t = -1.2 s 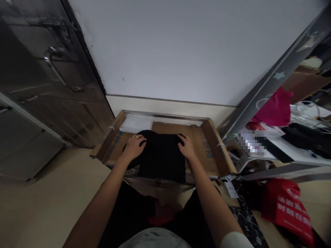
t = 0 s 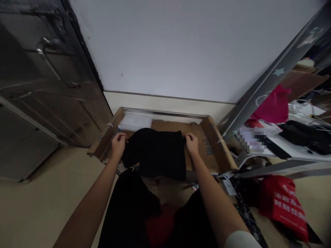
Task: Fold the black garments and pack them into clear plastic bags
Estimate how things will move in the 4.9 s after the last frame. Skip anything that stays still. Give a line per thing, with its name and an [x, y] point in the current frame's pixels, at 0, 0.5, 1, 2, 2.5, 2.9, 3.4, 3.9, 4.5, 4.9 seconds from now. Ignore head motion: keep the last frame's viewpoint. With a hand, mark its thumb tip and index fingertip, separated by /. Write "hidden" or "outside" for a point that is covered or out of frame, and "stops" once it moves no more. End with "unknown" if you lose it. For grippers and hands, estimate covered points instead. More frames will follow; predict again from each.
black garment: [159, 148] [160, 147] [160, 148] [163, 148] [165, 140] [163, 146] [160, 150] [162, 146] [175, 144] [175, 147]
left hand: [125, 136]/[126, 136] [129, 136]/[131, 135] [132, 140]/[129, 134] [150, 130]/[147, 127] [152, 122]/[152, 120] [140, 145]/[144, 144] [135, 150]/[139, 146] [147, 145]/[148, 137] [169, 146]/[175, 144] [168, 142]/[171, 141]
right hand: [186, 135]/[184, 136] [185, 135]/[183, 135] [185, 136]/[182, 136] [179, 136]/[179, 128] [182, 124]/[181, 122] [186, 148]/[182, 146] [182, 161]/[177, 165] [160, 166]/[152, 164] [186, 146]/[185, 143] [185, 147]/[185, 144]

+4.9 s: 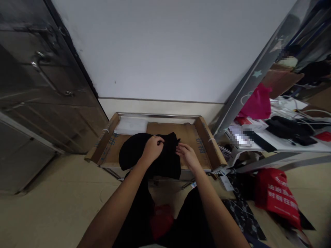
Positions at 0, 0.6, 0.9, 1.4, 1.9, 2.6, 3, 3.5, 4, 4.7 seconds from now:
clear plastic bag with logo: [131, 125] [131, 125] [131, 125] [131, 125] [131, 125] [131, 125] [131, 125] [139, 121] [146, 121] [166, 134]
left hand: [162, 143]/[165, 142] [168, 147]/[164, 142] [167, 145]/[162, 131] [136, 131]/[140, 127] [124, 132]/[127, 129] [127, 133]/[129, 130] [127, 131]/[127, 133] [130, 130]/[132, 129] [132, 123]/[132, 122] [160, 143]/[161, 143]
right hand: [179, 146]/[178, 144] [182, 143]/[178, 145] [185, 140]/[168, 146] [175, 146]/[173, 144] [172, 148]/[168, 147] [172, 148]/[169, 148] [172, 148]/[169, 148] [172, 148]/[169, 148] [172, 148]/[168, 147] [175, 149]/[177, 146]

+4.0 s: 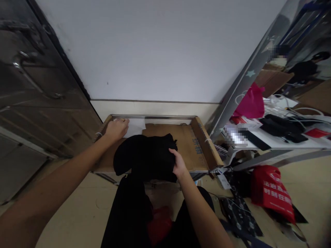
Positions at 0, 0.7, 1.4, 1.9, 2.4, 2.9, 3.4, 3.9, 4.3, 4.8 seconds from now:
black garment: [164, 152] [168, 154] [169, 152] [170, 146] [165, 144] [160, 142] [161, 146] [162, 142] hidden hidden
clear plastic bag with logo: [133, 127] [157, 138] [162, 139] [164, 135] [165, 138] [160, 146] [161, 148] [161, 144] [160, 142] [151, 145]
left hand: [127, 125]/[126, 124] [156, 145]/[157, 145] [165, 146]/[165, 147] [165, 145]/[167, 146] [165, 146]/[168, 148] [154, 133]/[155, 134] [156, 146]/[154, 141] [152, 143]/[151, 139] [153, 139]/[153, 139] [151, 141]/[153, 143]
right hand: [168, 150]/[164, 149] [171, 151]/[173, 148] [170, 147]/[168, 143] [166, 141]/[166, 138] unknown

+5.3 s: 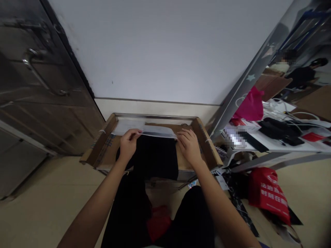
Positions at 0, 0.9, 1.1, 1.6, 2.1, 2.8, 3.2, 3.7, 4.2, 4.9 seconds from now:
clear plastic bag with logo: [158, 132] [159, 147] [159, 147] [157, 148] [157, 151] [182, 151] [189, 148] [190, 143] stops
left hand: [139, 134]/[140, 134] [158, 147]/[162, 140] [158, 147]/[162, 140] [153, 145]/[157, 138] [137, 139]/[138, 136] [137, 139]/[138, 137] [141, 143]/[143, 136] [142, 143]/[144, 140] [141, 143]/[144, 141] [122, 144]/[118, 140]
right hand: [179, 140]/[175, 139] [162, 146]/[162, 138] [161, 146]/[162, 138] [160, 146]/[162, 138] [160, 141]/[162, 141] [190, 143]/[191, 139] [179, 147]/[180, 140] [182, 140]/[184, 134] stops

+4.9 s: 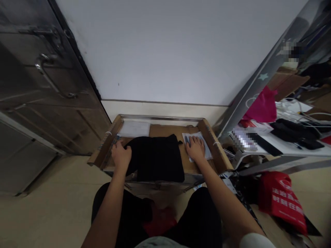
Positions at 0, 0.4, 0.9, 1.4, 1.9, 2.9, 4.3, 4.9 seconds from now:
left hand: [128, 146]/[124, 142] [133, 146]/[133, 145] [147, 140]/[147, 140] [154, 139]/[148, 140] [148, 134]/[147, 133] [136, 156]/[139, 156] [149, 151]/[148, 139] [148, 150]/[152, 139]
right hand: [188, 143]/[189, 138] [175, 138]/[172, 130] [175, 138]/[170, 135] [176, 136]/[172, 135] [177, 134]/[173, 133] [181, 160]/[176, 163] [167, 154]/[171, 142] [169, 154]/[173, 142]

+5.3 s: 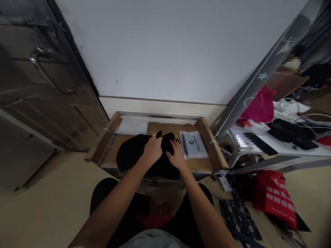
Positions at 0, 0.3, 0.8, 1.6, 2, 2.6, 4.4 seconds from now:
clear plastic bag with logo: [132, 125] [132, 125] [132, 125] [132, 125] [132, 125] [137, 125] [166, 142]
left hand: [158, 146]/[163, 139] [172, 150]/[174, 144] [164, 144]/[161, 144] [147, 133]/[147, 132] [125, 134]/[127, 131] [132, 131]/[133, 130] [166, 151]/[173, 148]
right hand: [168, 152]/[170, 140] [173, 151]/[171, 141] [175, 151]/[171, 141] [171, 145]/[167, 143] [171, 147]/[168, 144] [167, 146]/[166, 144] unknown

